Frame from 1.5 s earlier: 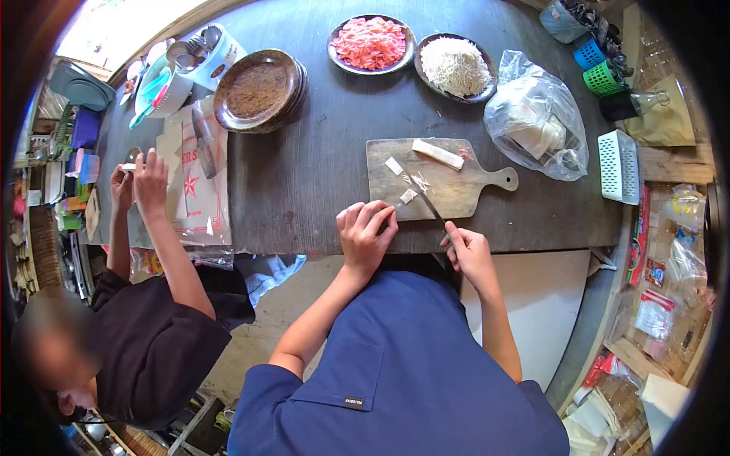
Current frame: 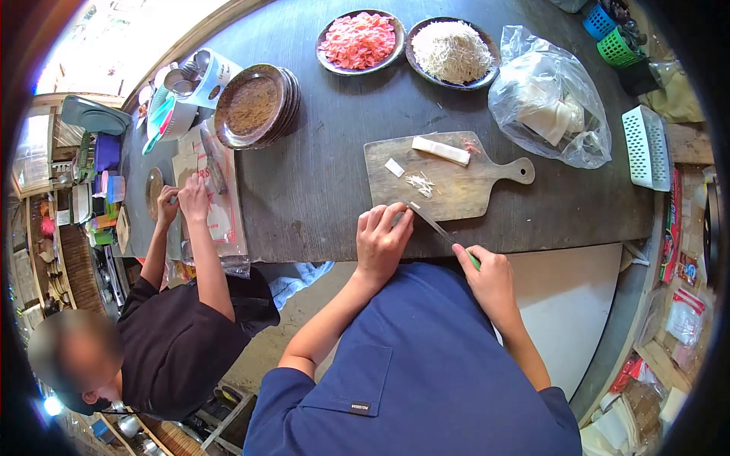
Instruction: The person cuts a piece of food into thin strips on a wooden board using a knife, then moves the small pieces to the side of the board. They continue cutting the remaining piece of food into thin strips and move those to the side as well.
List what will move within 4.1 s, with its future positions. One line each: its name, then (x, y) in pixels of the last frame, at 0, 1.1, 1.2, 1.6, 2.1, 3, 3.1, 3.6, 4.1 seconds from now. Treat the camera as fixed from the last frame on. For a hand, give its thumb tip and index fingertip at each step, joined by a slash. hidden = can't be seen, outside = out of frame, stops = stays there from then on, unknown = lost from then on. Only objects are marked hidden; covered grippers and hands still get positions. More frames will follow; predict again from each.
green-handled knife: (445, 235) (447, 232) (446, 232) (448, 233) (446, 230) (438, 224) (428, 219) (427, 217) (432, 222)
right hand: (455, 247)/(465, 261) (457, 242)/(467, 253) (455, 240)/(464, 251) (457, 243)/(466, 251) (454, 236)/(464, 247) (451, 232)/(460, 243) (440, 227)/(449, 236) (440, 226)/(449, 235) (443, 231)/(454, 242)

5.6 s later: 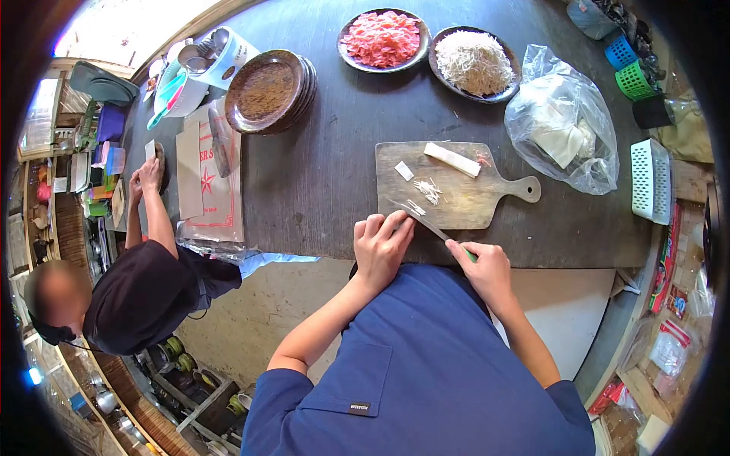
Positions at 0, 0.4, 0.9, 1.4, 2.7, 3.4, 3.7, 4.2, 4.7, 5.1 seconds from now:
right hand: (450, 243)/(458, 251) (449, 245)/(458, 255) (446, 241)/(456, 249) (438, 237)/(446, 244) (437, 236)/(447, 248) (445, 245)/(453, 258) stops

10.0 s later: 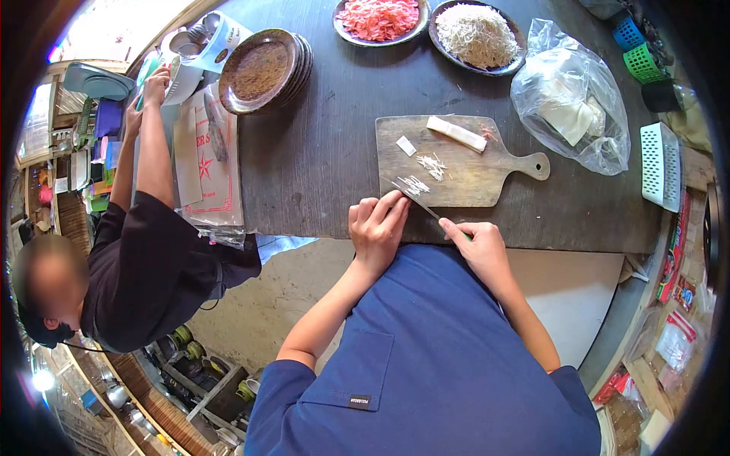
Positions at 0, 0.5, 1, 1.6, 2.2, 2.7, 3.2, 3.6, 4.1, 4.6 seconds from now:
green-handled knife: (432, 213) (433, 216) (435, 217) (434, 211) (434, 216) (434, 217) (444, 215) (437, 220) (447, 220) (464, 198)
small white food piece: (406, 146) (406, 146) (406, 146) (406, 146) (406, 146) (406, 146) (406, 146) (406, 146) (406, 146) (408, 166)
bunch of thin white food strips: (414, 185) (414, 185) (414, 185) (414, 185) (414, 185) (414, 185) (414, 185) (412, 186) (432, 168) (432, 168)
left hand: (405, 207)/(404, 199) (404, 207)/(403, 199) (404, 207)/(404, 199) (402, 206)/(402, 199) (402, 206)/(402, 199) (403, 207)/(402, 199) (402, 205)/(401, 198) (374, 191)/(371, 181) (401, 154)/(404, 131) (402, 177)/(397, 169)
right hand: (441, 223)/(452, 236) (442, 226)/(451, 237) (443, 226)/(451, 237) (442, 218)/(452, 234) (444, 225)/(454, 242) (444, 225)/(453, 241) (454, 222)/(460, 243) (447, 226)/(453, 249) (461, 229)/(466, 252) (471, 205)/(470, 228)

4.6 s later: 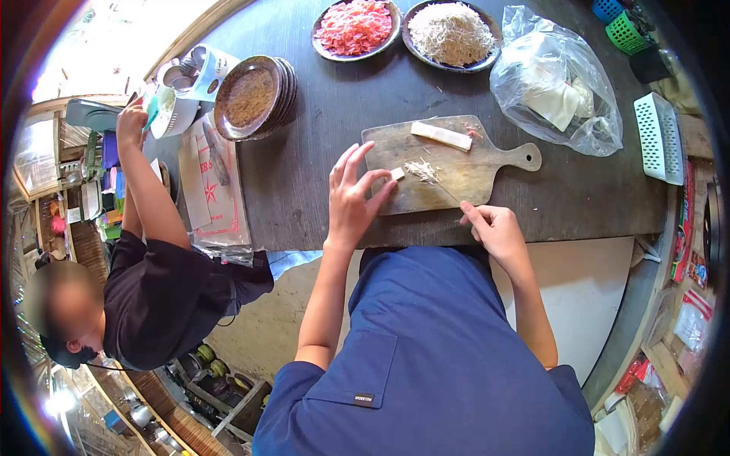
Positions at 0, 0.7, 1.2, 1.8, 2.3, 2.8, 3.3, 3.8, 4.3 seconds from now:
green-handled knife: (455, 198) (443, 215) (437, 210) (432, 205) (433, 206) (435, 209) (437, 214) stops
small white food piece: (397, 173) (404, 193) (408, 195) hidden hidden hidden hidden hidden hidden
left hand: (392, 185)/(386, 177) (408, 208)/(410, 196) stops
right hand: (462, 205)/(466, 228) (453, 225)/(463, 235) (446, 218)/(454, 226) (442, 213)/(452, 223) (441, 214)/(451, 223) (443, 217)/(453, 226) (447, 223)/(458, 234) stops

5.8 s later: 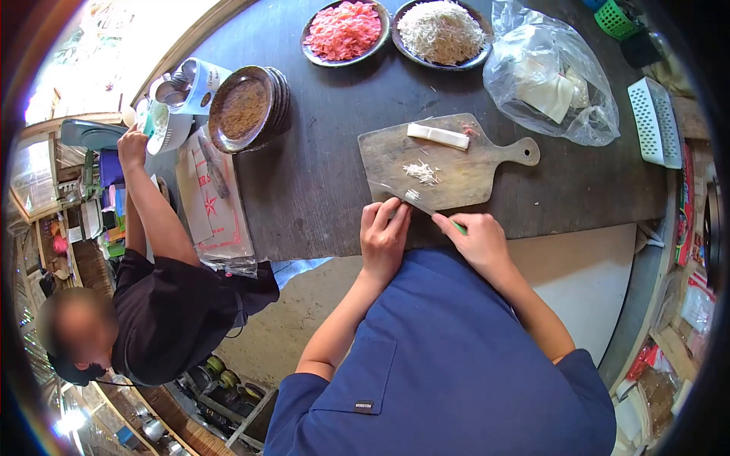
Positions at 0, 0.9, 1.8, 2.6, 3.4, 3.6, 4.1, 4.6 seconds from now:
right hand: (436, 218)/(450, 229) (440, 224)/(456, 237) (445, 227)/(461, 241) (444, 228)/(460, 242) (441, 228)/(454, 237) (431, 219)/(444, 229) (432, 219)/(446, 228) (439, 226)/(454, 237)

